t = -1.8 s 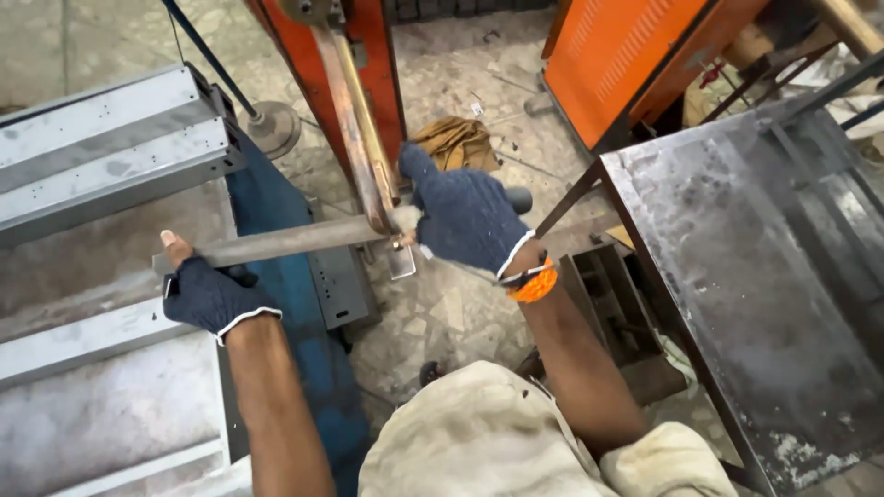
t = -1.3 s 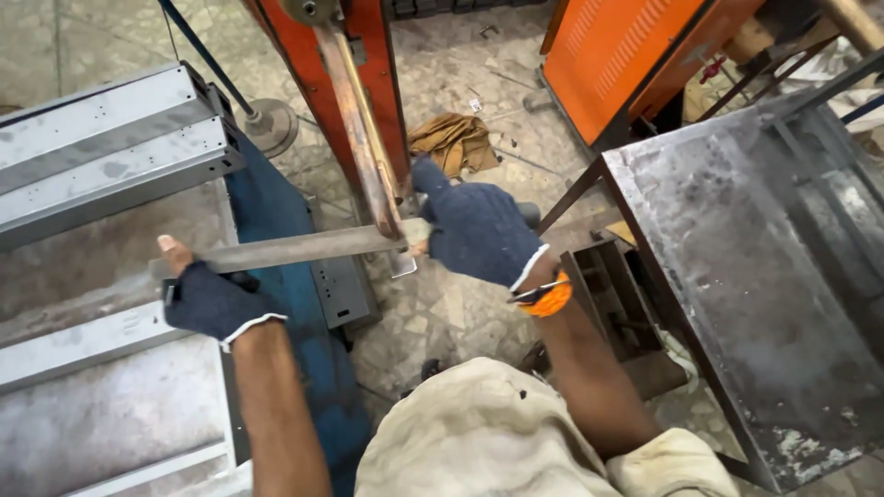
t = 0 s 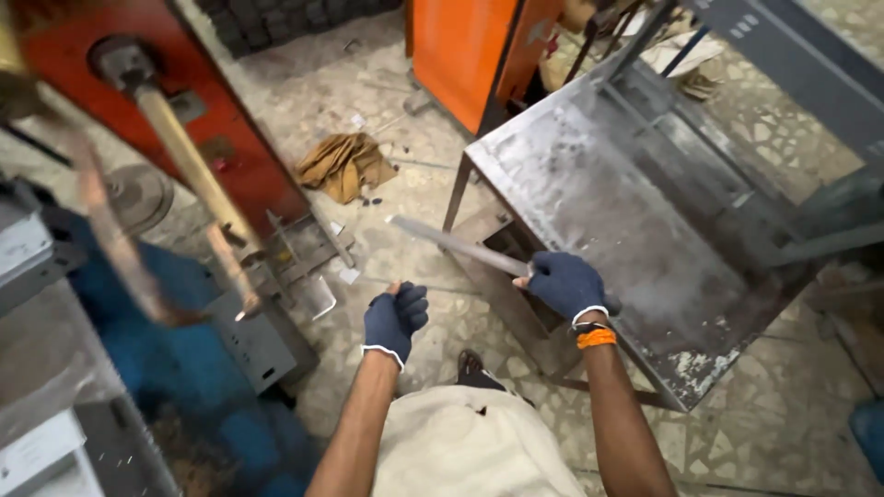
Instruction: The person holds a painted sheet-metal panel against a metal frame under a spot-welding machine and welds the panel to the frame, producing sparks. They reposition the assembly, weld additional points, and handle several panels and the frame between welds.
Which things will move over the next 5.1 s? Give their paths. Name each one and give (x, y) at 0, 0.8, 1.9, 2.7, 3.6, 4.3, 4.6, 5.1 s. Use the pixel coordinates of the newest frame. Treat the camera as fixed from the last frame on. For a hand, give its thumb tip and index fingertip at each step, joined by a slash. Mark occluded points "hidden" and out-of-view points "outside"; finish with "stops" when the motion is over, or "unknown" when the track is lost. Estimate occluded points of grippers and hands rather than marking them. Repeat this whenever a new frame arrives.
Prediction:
long metal file with black handle: (504, 262) (536, 204) (539, 222) stops
gray sheet-metal frame with side panels: (62, 463) (62, 463) outside outside (471, 478) outside outside outside
small flat metal strip: hidden hidden hidden hidden (439, 404) (376, 473) (324, 434) (270, 413)
left hand: (393, 279)/(401, 294) (443, 254)/(451, 252) outside (289, 425)/(281, 423) (449, 388)/(442, 383) (384, 438)/(378, 428) (330, 407)/(335, 405) (346, 390)/(352, 378)
right hand: (514, 284)/(536, 274) (555, 227)/(560, 226) outside/(270, 477) (302, 412)/(307, 404) (461, 348)/(435, 326) (368, 395)/(333, 369) (318, 371)/(293, 344) (272, 397)/(272, 297)

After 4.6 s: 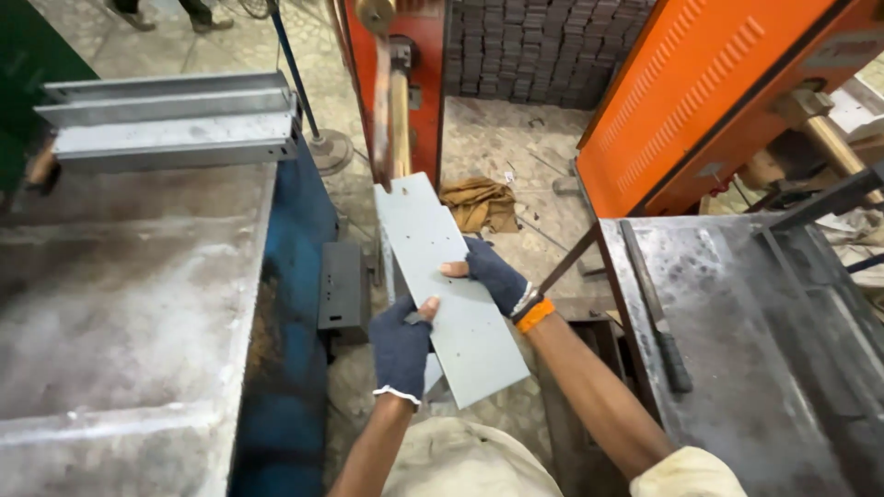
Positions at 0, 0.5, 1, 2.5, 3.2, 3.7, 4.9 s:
gray sheet-metal frame with side panels: (445, 297) (396, 247) (383, 235) (371, 217) (364, 214) (369, 227) (382, 213)
small flat metal strip: (414, 318) (379, 285) (351, 259) hidden hidden hidden hidden
left hand: (433, 299)/(431, 305) (444, 301)/(451, 298) (353, 263)/(361, 231) (387, 193)/(384, 174) (388, 191)/(384, 169) (377, 187)/(381, 177) (370, 187)/(380, 174)
right hand: (442, 268)/(428, 245) (396, 269)/(441, 200) (389, 257)/(436, 195) (398, 254)/(432, 188) stops

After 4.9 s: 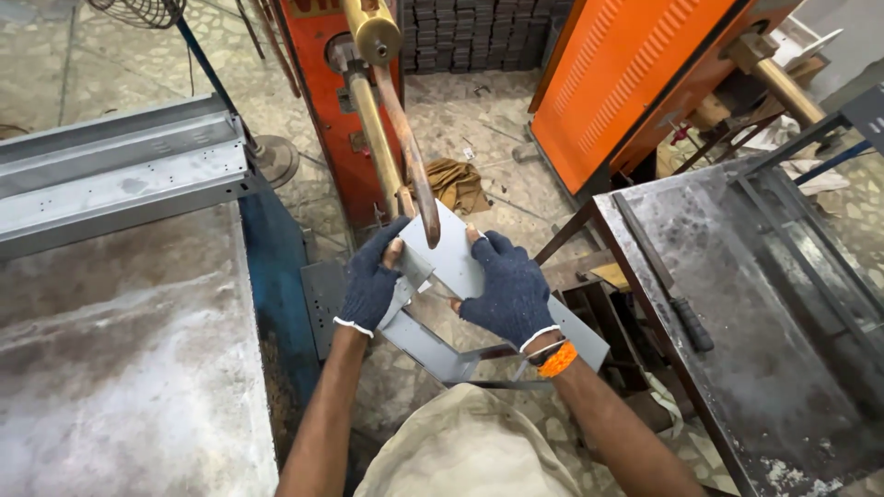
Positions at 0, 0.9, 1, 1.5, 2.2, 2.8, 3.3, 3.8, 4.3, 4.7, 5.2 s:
gray sheet-metal frame with side panels: (479, 301) (480, 303) (481, 306) (479, 307) (488, 306) (490, 299) (505, 294) (499, 297) stops
left hand: (399, 242)/(402, 223) (385, 250)/(389, 235) (382, 256)/(391, 244) (397, 247)/(399, 228) (415, 244)/(393, 217) (406, 225)/(384, 211) (409, 241)/(408, 217) (413, 237)/(413, 217) (414, 246)/(417, 231) (412, 241)/(417, 232) (410, 246)/(407, 230)
right hand: (455, 305)/(472, 228) (454, 303)/(470, 230) (455, 305)/(469, 231) (455, 304)/(471, 230) (460, 308)/(472, 230) (462, 301)/(471, 222) (475, 301)/(480, 218) (469, 297)/(476, 224) (469, 306)/(476, 227) stops

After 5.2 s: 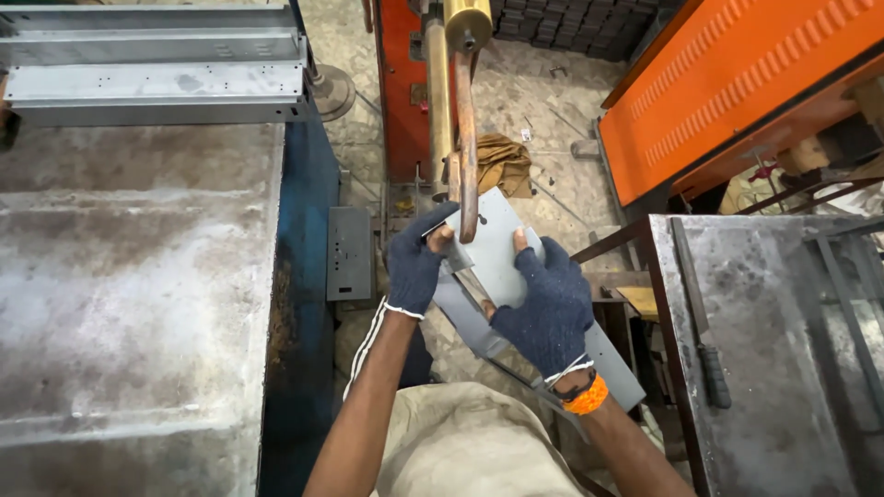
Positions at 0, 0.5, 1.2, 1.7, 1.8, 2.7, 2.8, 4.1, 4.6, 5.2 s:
gray sheet-metal frame with side panels: (528, 312) (524, 315) (531, 312) (531, 312) (531, 312) (534, 303) (533, 298) (565, 287) (559, 293) (567, 283)
small flat metal strip: (431, 231) (444, 250) (445, 247) hidden hidden hidden hidden (477, 267) (470, 256) (472, 264)
left hand: (449, 227)/(449, 210) (479, 263)/(447, 216) (479, 265)/(449, 215) (477, 256)/(452, 219) (479, 256)/(451, 212) (476, 254)/(447, 206) (474, 257)/(449, 209) (502, 278)/(461, 237) (496, 269)/(463, 227) (500, 275)/(463, 232)
right hand: (485, 309)/(517, 231) (486, 310)/(517, 234) (488, 307)/(519, 235) (489, 307)/(518, 238) (487, 302)/(517, 235) (485, 298)/(516, 227) (488, 299)/(519, 228) (530, 302)/(532, 235) (518, 303)/(530, 235) (525, 301)/(528, 229)

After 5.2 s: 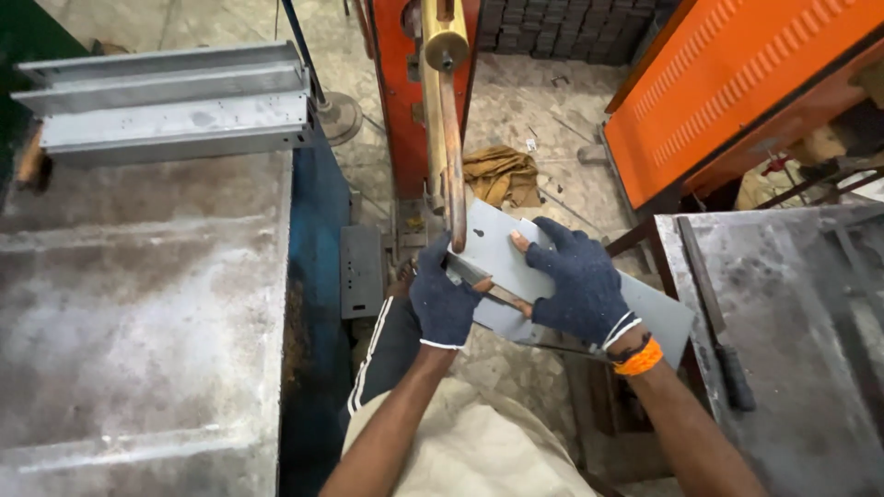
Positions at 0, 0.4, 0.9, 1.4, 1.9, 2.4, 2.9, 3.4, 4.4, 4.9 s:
gray sheet-metal frame with side panels: (561, 284) (566, 277) (555, 300) (504, 340) (533, 415) (562, 479) (584, 487) (636, 486) (425, 396) (453, 426)
small flat metal strip: (467, 271) (465, 271) (462, 272) (452, 308) (441, 347) (458, 387) (390, 331) (401, 343) (356, 316) (330, 300)
left hand: (495, 280)/(455, 240) (500, 276)/(450, 251) (488, 282)/(447, 233) (472, 295)/(450, 245) (465, 361)/(444, 307) (450, 397)/(452, 362) (405, 352)/(419, 351) (412, 364)/(422, 376) outside/(428, 471) (319, 325)/(333, 337)
right hand: (520, 305)/(516, 232) (531, 295)/(521, 231) (513, 315)/(512, 244) (483, 326)/(527, 251) (487, 397)/(544, 316) (507, 472)/(558, 393) outside/(690, 456) outside/(826, 461) (528, 445)/(549, 411) (552, 428)/(562, 404)

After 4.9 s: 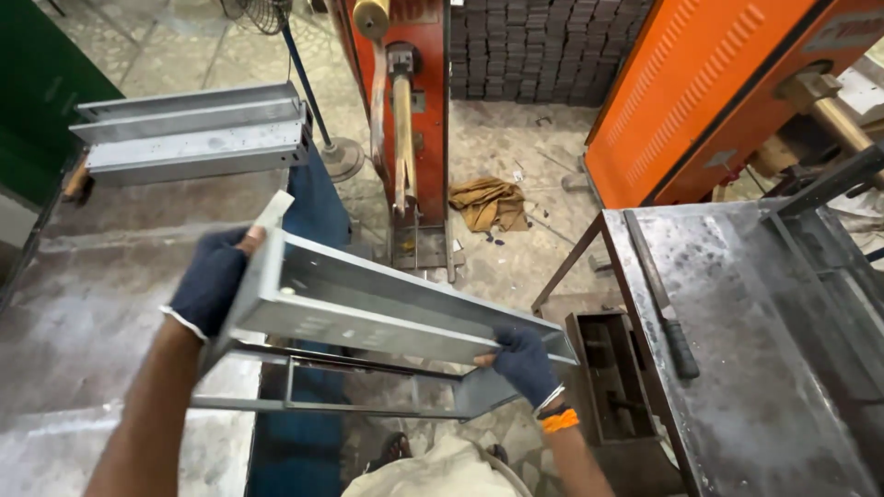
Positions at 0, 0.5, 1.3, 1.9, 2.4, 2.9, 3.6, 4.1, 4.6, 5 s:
gray sheet-metal frame with side panels: (380, 338) (340, 378) (332, 325) (337, 247) (344, 245) (334, 235) (334, 231) (344, 240) stops
small flat metal strip: (272, 214) (380, 262) (335, 224) (342, 140) (347, 141) (355, 161) (391, 189) (428, 170) (421, 171) (408, 151)
left hand: (260, 229)/(277, 249) (375, 274)/(378, 300) (326, 233)/(344, 260) (336, 151)/(346, 178) (342, 150)/(354, 175) (340, 168)/(350, 180) (343, 181)/(347, 162) (363, 183)/(357, 164) stops
right hand: (479, 360)/(491, 342) (444, 356)/(447, 323) (380, 312)/(427, 242) (383, 225)/(424, 171) (395, 220)/(424, 173) (382, 212)/(412, 165) (385, 194)/(384, 198) (437, 178)/(436, 172) (427, 183)/(423, 166) (421, 153)/(410, 154)

